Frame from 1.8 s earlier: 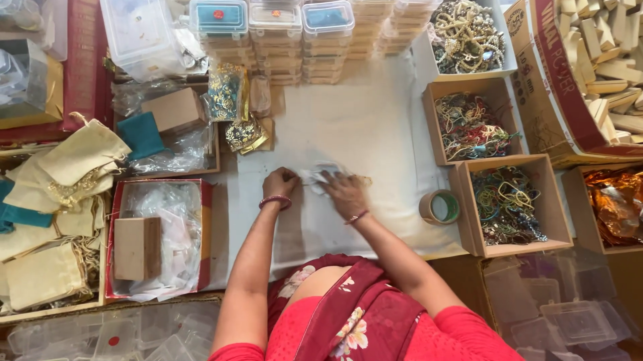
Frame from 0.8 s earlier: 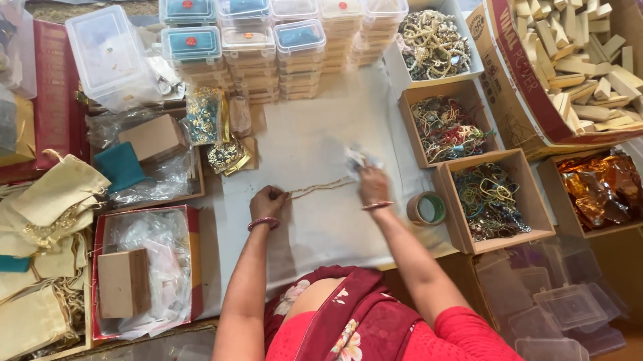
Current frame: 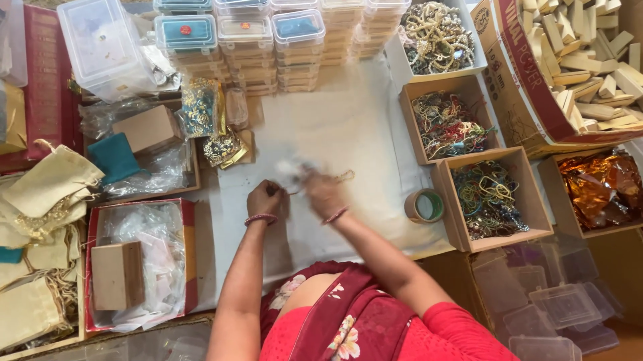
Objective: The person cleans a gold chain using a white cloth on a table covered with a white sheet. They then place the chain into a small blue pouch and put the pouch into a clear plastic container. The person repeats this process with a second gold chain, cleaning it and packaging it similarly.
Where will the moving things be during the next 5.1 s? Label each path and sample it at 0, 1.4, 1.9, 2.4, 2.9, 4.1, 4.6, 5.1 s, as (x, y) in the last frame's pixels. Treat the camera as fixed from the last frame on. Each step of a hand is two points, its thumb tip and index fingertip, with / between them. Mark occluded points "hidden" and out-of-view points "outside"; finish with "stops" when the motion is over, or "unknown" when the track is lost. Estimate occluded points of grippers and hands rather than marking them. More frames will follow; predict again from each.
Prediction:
white cloth: (293, 170) (379, 163) stops
gold chain: (321, 183) (302, 178) (305, 179) (296, 172) (299, 171) hidden (305, 213) (312, 214)
left hand: (282, 190)/(277, 189) (296, 166)/(297, 164) (299, 182)/(297, 169) (300, 180)/(296, 164) (301, 175)/(302, 164) (307, 212)/(299, 207) (260, 222)/(250, 217) (144, 218)/(145, 217)
right hand: (311, 187)/(300, 175) (306, 178)/(304, 174) (312, 179)/(312, 173) (311, 187)/(309, 182) (308, 189)/(309, 184) (312, 184)/(306, 191) (310, 207)/(303, 204) (316, 207)/(309, 205)

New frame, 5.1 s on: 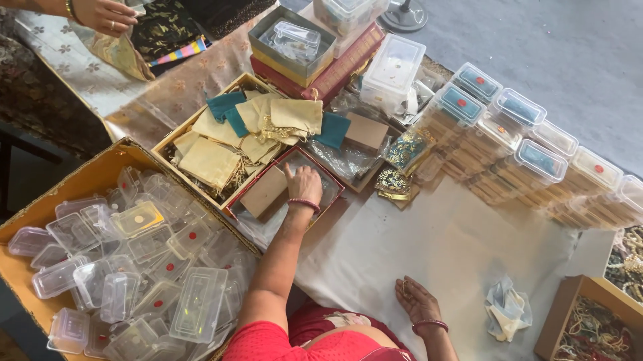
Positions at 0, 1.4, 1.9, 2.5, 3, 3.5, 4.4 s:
gold chain: (402, 287) hidden hidden (407, 234) (413, 236) (405, 235) (406, 235)
small clear plastic bag: hidden (409, 251) (392, 243) (396, 240) (398, 240) (399, 237) (405, 237)
left hand: (313, 175)/(312, 175) (418, 274)/(416, 239) (394, 249)/(400, 233) (403, 247)/(403, 230) (404, 246)/(403, 230) (409, 244)/(406, 225) (415, 243)/(417, 221)
right hand: (412, 285)/(405, 278) (414, 245)/(412, 245) (400, 239)/(399, 239) (400, 236)/(405, 232) (404, 237)/(406, 229) (404, 238)/(412, 235) (413, 242)/(407, 237)

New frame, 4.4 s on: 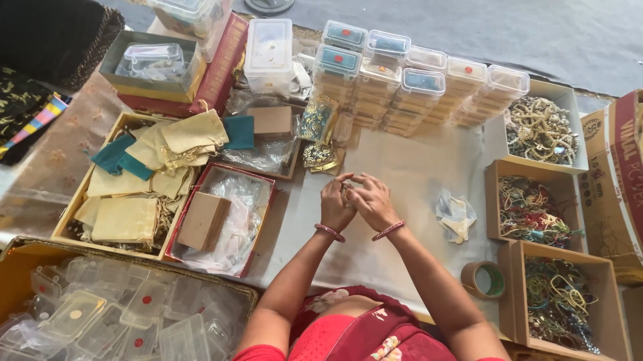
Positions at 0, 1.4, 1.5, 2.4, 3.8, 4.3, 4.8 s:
gold chain: (347, 191) (391, 199) (392, 201) (398, 221) hidden hidden hidden
small clear plastic bag: (347, 194) (389, 203) (389, 205) (397, 220) (388, 218) hidden hidden
small teal-blue pouch: (237, 131) (262, 111) (294, 125) (370, 195) (376, 202) (390, 210) (391, 207)
left hand: (358, 194)/(350, 175) (272, 133)/(270, 133) (308, 149)/(306, 147) (365, 211)/(369, 210) (374, 214)/(385, 205) (375, 202)/(386, 198) (386, 211)/(387, 196)
right hand: (354, 194)/(349, 192) (393, 225)/(394, 220) (389, 222)/(393, 217) (409, 219)/(404, 216) (387, 228)/(392, 218) (391, 219)/(394, 218) (418, 199)/(425, 188)

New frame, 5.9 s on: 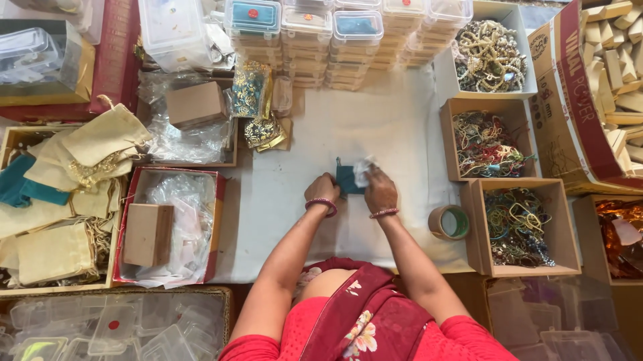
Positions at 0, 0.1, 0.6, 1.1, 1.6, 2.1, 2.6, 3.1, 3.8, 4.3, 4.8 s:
white cloth: (366, 170) (374, 161) (399, 176) (399, 160) (395, 176) (367, 164) (405, 171) (347, 170) (373, 156) (369, 168) (415, 162)
small teal-blue pouch: (351, 179) (352, 181) (352, 184) (348, 184) (348, 182) (348, 183) (362, 168) (338, 187) (346, 184) stops
left hand: (336, 185)/(332, 182) (334, 186)/(332, 182) (338, 184)/(333, 176) (338, 185)/(327, 173) (334, 181)/(326, 172) (335, 183)/(327, 173) (351, 178)/(359, 174) (334, 211)/(332, 191) (337, 212)/(334, 191) (338, 211)/(334, 187) (317, 185)/(326, 173)
right hand: (368, 185)/(360, 175) (377, 180)/(376, 162) (403, 174)/(403, 171) (394, 173)/(387, 158) (400, 191)/(390, 182) (373, 182)/(361, 166) (401, 188)/(397, 170) (354, 187)/(340, 175) (379, 176)/(370, 164) (375, 179)/(370, 168) (335, 211)/(341, 204)

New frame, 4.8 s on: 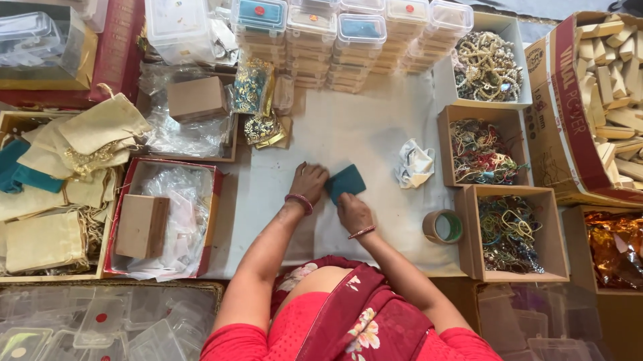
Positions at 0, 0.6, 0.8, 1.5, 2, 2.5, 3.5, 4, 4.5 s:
small teal-blue pouch: (345, 183) (354, 167) (347, 160) (336, 174) (340, 185) (342, 193) (347, 197) (333, 197) (357, 184)
left hand: (317, 181)/(327, 170) (345, 167)/(346, 165) (337, 170)/(337, 167) (331, 189)/(331, 183) (331, 198)/(334, 191) (336, 190)/(332, 183) (340, 198)/(339, 190) (331, 196)/(330, 184) (119, 231)/(98, 232)
right hand: (334, 208)/(340, 201) (364, 171)/(365, 166) (361, 177)/(359, 172) (348, 189)/(345, 187) (349, 194)/(345, 191) (351, 192)/(348, 184) (347, 204)/(348, 186) (334, 203)/(332, 184) (358, 184)/(356, 177)

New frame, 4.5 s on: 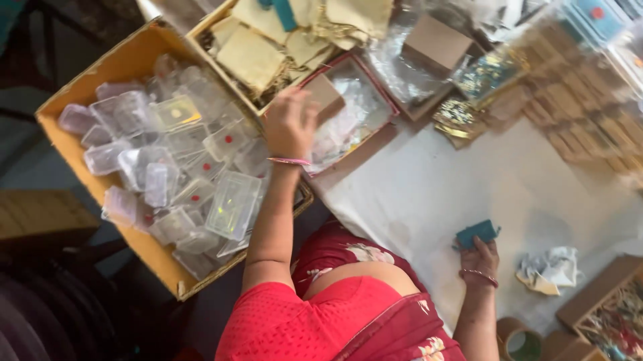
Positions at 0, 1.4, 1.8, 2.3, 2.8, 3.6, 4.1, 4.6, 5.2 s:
small teal-blue pouch: (476, 236) (478, 232) (475, 233) (477, 233) (474, 238) (437, 237) (446, 208) stops
clear plastic container: hidden hidden hidden hidden (412, 137) (450, 213) stops
left hand: (315, 105)/(306, 93) (222, 112)/(216, 117) (264, 155)/(245, 146) (266, 154)/(240, 142) (395, 150)/(404, 137) (428, 223)/(442, 187) (426, 223)/(442, 185) (430, 223)/(450, 190) (433, 221)/(445, 199)
right hand: (478, 237)/(482, 229) (477, 233)/(484, 228) (476, 234)/(482, 229) (478, 234)/(484, 229) (479, 241)/(483, 233) (442, 246)/(448, 238) (456, 219)/(456, 216) (445, 227)/(454, 220) (444, 234)/(460, 221)

